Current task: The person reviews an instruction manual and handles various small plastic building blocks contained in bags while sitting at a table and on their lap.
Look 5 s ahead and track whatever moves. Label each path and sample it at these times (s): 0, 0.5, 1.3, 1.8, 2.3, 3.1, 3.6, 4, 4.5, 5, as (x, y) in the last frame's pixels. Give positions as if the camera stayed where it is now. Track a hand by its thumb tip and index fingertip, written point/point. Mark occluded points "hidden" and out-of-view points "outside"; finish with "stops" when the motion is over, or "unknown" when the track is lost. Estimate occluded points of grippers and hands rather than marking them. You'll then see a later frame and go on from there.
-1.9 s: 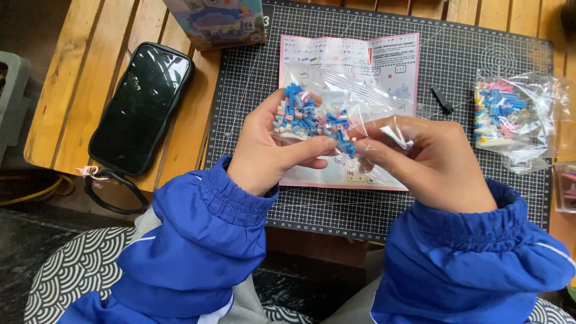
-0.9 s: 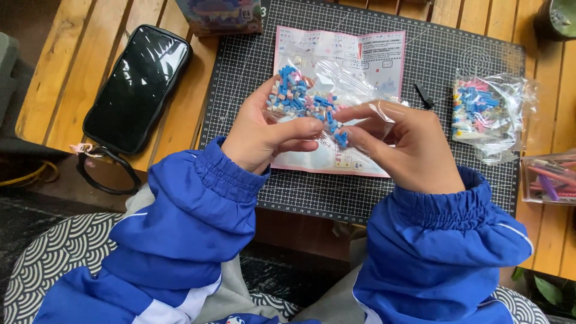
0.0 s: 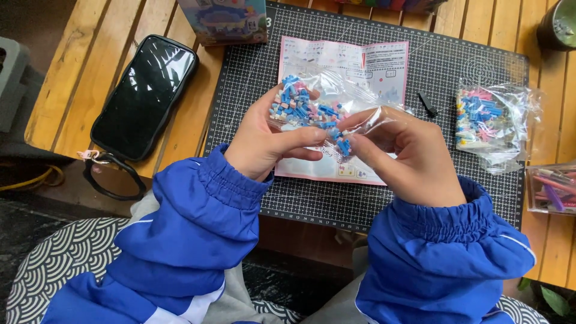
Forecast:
clear bag of blue, pink and white blocks: (322, 112) (318, 116) (324, 106) (300, 89) (275, 63) (312, 89) (326, 105) (329, 102) (329, 101) (333, 110)
left hand: (321, 137)/(311, 90) (325, 143)/(315, 93) (319, 132)/(303, 85) (298, 107)/(287, 81) (272, 84)/(260, 65) (307, 115)/(294, 77) (317, 128)/(317, 90) (313, 128)/(314, 87) (314, 128)/(316, 93) (318, 139)/(324, 93)
right hand: (348, 140)/(341, 130) (340, 143)/(346, 155) (347, 131)/(358, 135) (406, 80)/(394, 91) (344, 102)/(345, 101) (376, 101)/(371, 98) (382, 110)/(354, 110) (391, 119)/(367, 115) (395, 117)/(370, 110) (366, 125)/(350, 106)

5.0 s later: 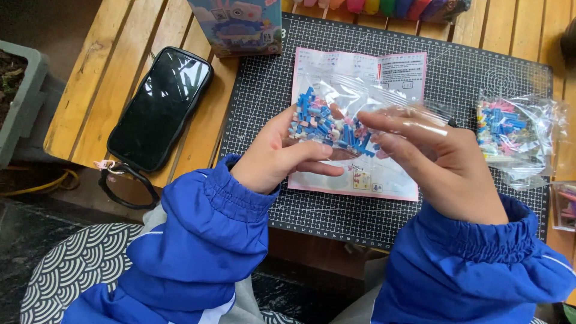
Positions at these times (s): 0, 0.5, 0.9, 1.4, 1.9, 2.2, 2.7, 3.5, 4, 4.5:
clear bag of blue, pink and white blocks: (347, 121) (349, 125) (350, 123) (348, 122) (342, 118) (333, 113) (322, 116) (334, 110) (334, 111) (334, 116)
left hand: (331, 151)/(337, 104) (307, 126)/(347, 103) (306, 127)/(340, 114) (307, 117)/(336, 111) (287, 110)/(322, 81) (279, 99)/(302, 61) (272, 91)/(287, 48) (297, 101)/(309, 62) (299, 101)/(307, 93) (307, 106)/(293, 90)
right hand: (381, 139)/(364, 118) (387, 135)/(359, 133) (382, 138)/(359, 123) (379, 135)/(357, 112) (367, 129)/(343, 106) (354, 122)/(341, 96) (340, 123)/(329, 114) (352, 124)/(341, 100) (352, 131)/(337, 114) (349, 128)/(333, 118)

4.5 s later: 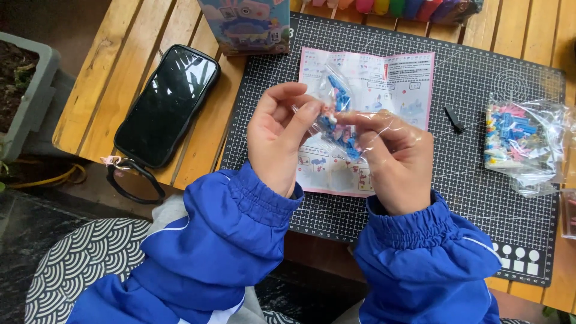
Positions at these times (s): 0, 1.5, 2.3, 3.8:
left hand: (316, 107)/(302, 90) (328, 117)/(307, 100) (336, 129)/(311, 101) (335, 124)/(299, 117)
right hand: (359, 130)/(343, 120) (350, 130)/(349, 116) (349, 127)/(351, 115) (354, 128)/(358, 126)

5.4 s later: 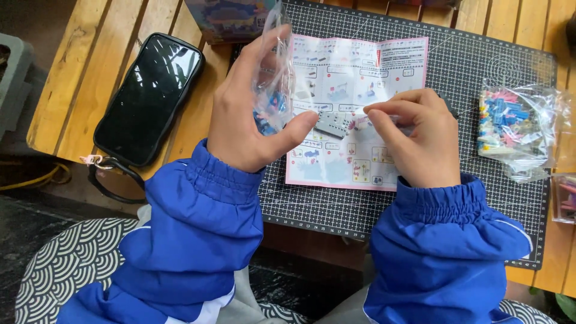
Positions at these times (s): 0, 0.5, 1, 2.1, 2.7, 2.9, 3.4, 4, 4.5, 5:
clear bag of blue, pink and white blocks: (273, 88) (277, 90) (300, 116) (337, 170) (336, 163) (336, 163) (339, 154) (349, 119) stops
left hand: (311, 114)/(284, 33) (315, 118)/(289, 36) (328, 146)/(323, 65) (319, 167)/(332, 139) (324, 172)/(329, 140) (321, 170)/(328, 140) (332, 159)/(335, 119) (319, 122)/(304, 67) (314, 116)/(313, 78) (316, 110)/(313, 76)
right hand: (373, 111)/(368, 107) (404, 100)/(407, 100) (411, 119)/(390, 117) (315, 163)/(321, 153) (311, 160)/(321, 145) (311, 159)/(323, 149) (321, 155)/(320, 137) (389, 128)/(380, 117) (393, 140)/(367, 129) (389, 143)/(351, 135)

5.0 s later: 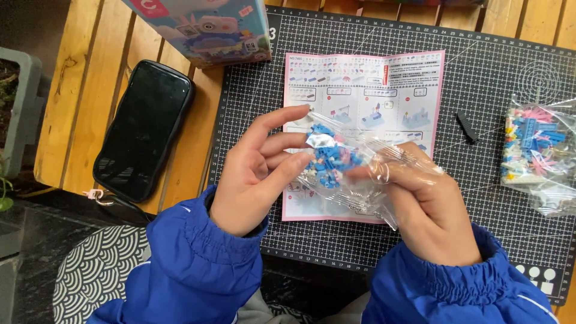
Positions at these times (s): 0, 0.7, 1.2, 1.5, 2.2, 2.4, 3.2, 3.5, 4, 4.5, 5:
clear bag of blue, pink and white blocks: (342, 162) (349, 156) (366, 145) (362, 146) (358, 159) (344, 191) (283, 119) (289, 124) (312, 132) (391, 152) (397, 227)
left hand: (305, 156)/(305, 111) (308, 167)/(304, 109) (307, 164)/(306, 116) (306, 165)/(308, 120) (318, 179)/(305, 119) (336, 225)/(347, 137) (310, 162)/(275, 88) (315, 164)/(281, 95) (369, 167)/(285, 87) (341, 178)/(352, 107) (339, 252)/(334, 191)
right hand: (392, 183)/(349, 173) (397, 168)/(363, 156) (414, 161)/(382, 147) (413, 171)/(375, 167) (416, 189)/(380, 181) (394, 213)/(363, 204) outside (538, 160)/outside (406, 197)/(421, 139) (448, 151)/(419, 165) (467, 229)/(426, 239)

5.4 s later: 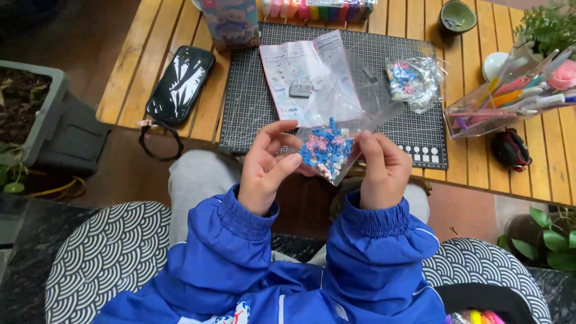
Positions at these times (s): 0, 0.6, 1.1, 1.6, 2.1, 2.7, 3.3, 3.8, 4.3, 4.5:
clear bag of blue, pink and white blocks: (331, 140) (343, 177) (328, 172) (318, 169) (321, 172) (321, 159) (319, 168) (316, 167) (310, 161) (312, 161)
left hand: (297, 156)/(292, 124) (308, 190)/(310, 158) (304, 190)/(300, 158) (296, 185)/(293, 159) (297, 190)/(295, 166) (307, 193)/(307, 193) (289, 188)/(286, 180) (287, 186)/(281, 180) stops
right hand: (365, 132)/(350, 149) (381, 169)/(363, 191) (365, 167)/(352, 163) (355, 165)/(348, 158) (355, 167)/(350, 164) (311, 191)/(325, 164) (326, 183)/(326, 165) (329, 178)/(317, 162) (316, 186)/(312, 184) (314, 186)/(316, 185)

